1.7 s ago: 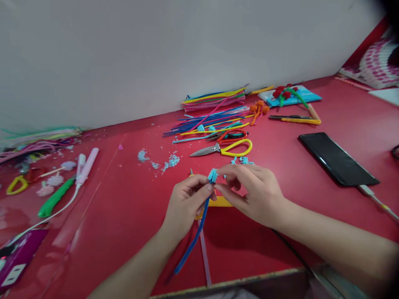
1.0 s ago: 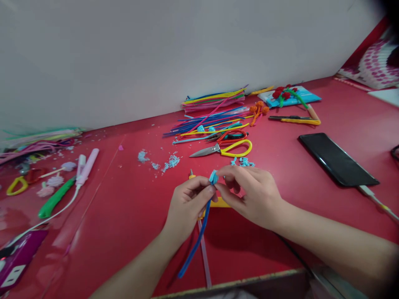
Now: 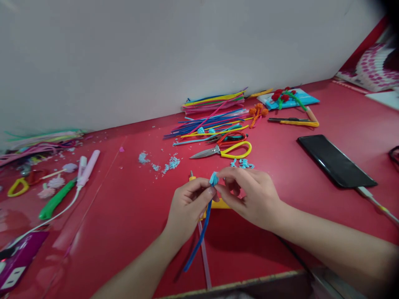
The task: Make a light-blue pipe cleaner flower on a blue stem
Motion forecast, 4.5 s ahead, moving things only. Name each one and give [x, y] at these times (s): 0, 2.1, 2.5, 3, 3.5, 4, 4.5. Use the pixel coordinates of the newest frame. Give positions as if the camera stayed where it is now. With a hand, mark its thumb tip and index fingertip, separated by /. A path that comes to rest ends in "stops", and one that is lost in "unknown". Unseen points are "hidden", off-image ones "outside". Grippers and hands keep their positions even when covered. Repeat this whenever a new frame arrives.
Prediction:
light-blue pipe cleaner flower on blue stem: [209, 206] [184, 185] [187, 186] [187, 187] [187, 187] [186, 186] [180, 183]
yellow hot glue gun: [216, 204] [234, 178] [236, 176] [236, 176] [239, 176] [239, 177] [234, 179]
left hand: [215, 188]/[217, 193] [185, 169]/[191, 173] [188, 170]/[194, 175] [189, 171]/[194, 176] [188, 171]/[194, 177] [189, 171]/[193, 176] [184, 167]/[189, 170]
right hand: [220, 188]/[218, 181] [227, 189]/[223, 190] [226, 189]/[231, 194] [225, 188]/[233, 193] [226, 192]/[237, 193] [226, 192]/[232, 188] [222, 189]/[227, 192]

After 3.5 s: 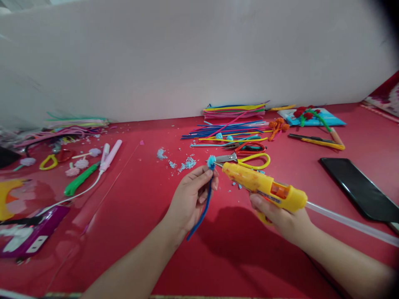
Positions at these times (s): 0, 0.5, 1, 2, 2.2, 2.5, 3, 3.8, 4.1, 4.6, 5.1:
light-blue pipe cleaner flower on blue stem: [209, 187] [209, 186] [203, 183] [213, 192] [217, 194] [221, 198] [226, 206] [224, 204] [226, 205] [226, 203] [229, 205]
yellow hot glue gun: [264, 185] [264, 187] [259, 187] [230, 215] stops
left hand: [212, 172]/[217, 178] [214, 172]/[217, 177] [208, 168]/[211, 171] [221, 180]/[219, 180] [224, 182]/[223, 185] [228, 187]/[230, 190] [236, 196]/[237, 195] [233, 194]/[235, 198] [235, 196]/[236, 201] [236, 195]/[238, 199] [239, 197]/[237, 200]
right hand: [249, 199]/[258, 203] [249, 199]/[253, 196] [246, 195]/[249, 200] [255, 189]/[252, 192] [253, 189]/[249, 191] [248, 187]/[243, 191] [240, 194]/[238, 199] [247, 187]/[249, 192] [247, 186]/[248, 190] [248, 190]/[248, 186] [247, 193]/[244, 185]

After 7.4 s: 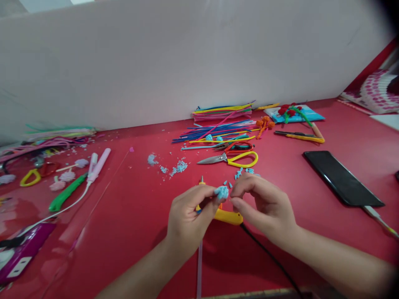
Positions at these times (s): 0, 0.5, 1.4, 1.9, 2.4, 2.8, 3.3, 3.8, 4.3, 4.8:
light-blue pipe cleaner flower on blue stem: [220, 194] [226, 202] [222, 195] [194, 169] [193, 182] [199, 188] stops
yellow hot glue gun: [219, 216] [219, 216] [219, 216] [208, 211] [240, 182] [250, 183] [247, 182] stops
left hand: [220, 200]/[223, 200] [224, 205]/[232, 206] [222, 200]/[226, 201] [195, 175]/[199, 179] [194, 172]/[200, 177] [199, 176]/[205, 182] stops
right hand: [234, 200]/[236, 203] [232, 204]/[237, 204] [233, 202]/[240, 208] [222, 220]/[215, 211] [236, 193]/[235, 187] [240, 194]/[237, 198] [238, 192]/[244, 205] stops

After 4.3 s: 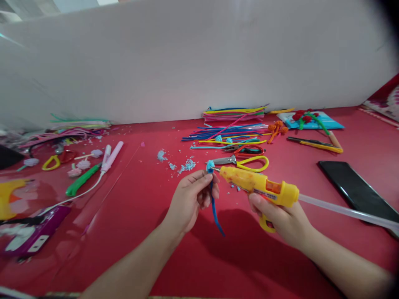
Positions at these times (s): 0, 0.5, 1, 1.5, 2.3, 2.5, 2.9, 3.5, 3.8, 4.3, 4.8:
light-blue pipe cleaner flower on blue stem: [211, 189] [211, 189] [211, 189] [211, 188] [204, 189] [211, 193] [213, 196] [222, 200] [225, 198] [224, 202] [225, 205]
yellow hot glue gun: [259, 186] [259, 186] [260, 186] [257, 187] [226, 217] [233, 219] stops
small light-blue pipe cleaner piece: hidden hidden hidden hidden hidden hidden hidden [232, 196] [237, 189] stops
left hand: [212, 176]/[216, 184] [212, 175]/[216, 184] [212, 175]/[216, 183] [212, 176]/[215, 183] [211, 172]/[213, 176] [219, 178]/[221, 185] [222, 181]/[225, 189] [228, 186]/[232, 193] [230, 188]/[235, 197] [229, 193]/[234, 205] [233, 195]/[237, 209]
right hand: [248, 196]/[259, 211] [248, 195]/[258, 208] [246, 198]/[258, 210] [246, 198]/[252, 209] [237, 200]/[232, 193] [264, 173]/[260, 174] [250, 187]/[250, 189] [239, 196]/[237, 188] [238, 192]/[239, 187] [244, 185]/[245, 190] [243, 190]/[242, 192]

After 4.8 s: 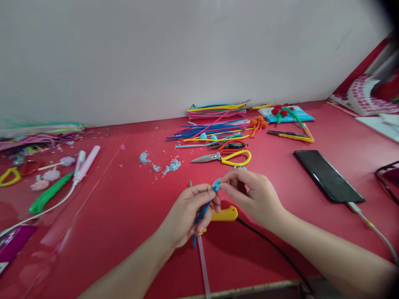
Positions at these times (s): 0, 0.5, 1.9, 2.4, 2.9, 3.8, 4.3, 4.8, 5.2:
light-blue pipe cleaner flower on blue stem: [208, 203] [208, 202] [215, 185] [215, 186] [214, 186] [215, 186] [217, 186] [216, 186] [189, 186]
yellow hot glue gun: [216, 216] [216, 216] [216, 216] [216, 216] [216, 216] [216, 216] [216, 216] [216, 216] [202, 217]
left hand: [214, 192]/[219, 205] [214, 190]/[220, 204] [218, 190]/[217, 203] [215, 192]/[215, 209] [214, 193]/[214, 209] [212, 193]/[215, 203] [212, 196]/[216, 207] [213, 196]/[216, 209] [195, 176]/[200, 183]
right hand: [224, 186]/[223, 188] [223, 191]/[221, 184] [223, 192]/[220, 183] [222, 192]/[220, 184] [220, 193]/[219, 184] [223, 196]/[222, 190] [223, 195]/[221, 188] [223, 194]/[221, 188] [213, 214]/[212, 204]

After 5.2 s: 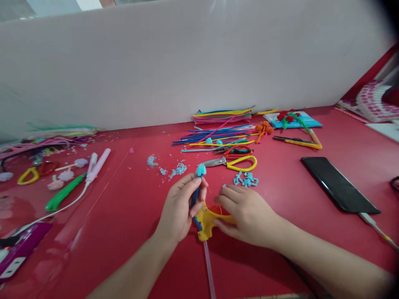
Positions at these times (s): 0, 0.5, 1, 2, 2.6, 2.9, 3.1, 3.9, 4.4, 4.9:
light-blue pipe cleaner flower on blue stem: [196, 190] [183, 183] [192, 190] [193, 191] [193, 191] [193, 191] [193, 191] [191, 189] [197, 170] [198, 198]
yellow hot glue gun: [209, 221] [216, 196] [222, 195] [243, 190] [243, 191] [243, 190] [243, 191] [236, 193] [208, 215] [213, 222]
left hand: [202, 180]/[207, 187] [187, 173]/[194, 178] [197, 177]/[203, 184] [198, 178]/[206, 183] [198, 178]/[206, 183] [197, 178]/[206, 183] [197, 178]/[206, 183] [196, 175]/[201, 182] [197, 177]/[197, 179] [206, 182]/[207, 185]
right hand: [219, 219]/[218, 208] [231, 208]/[221, 197] unknown

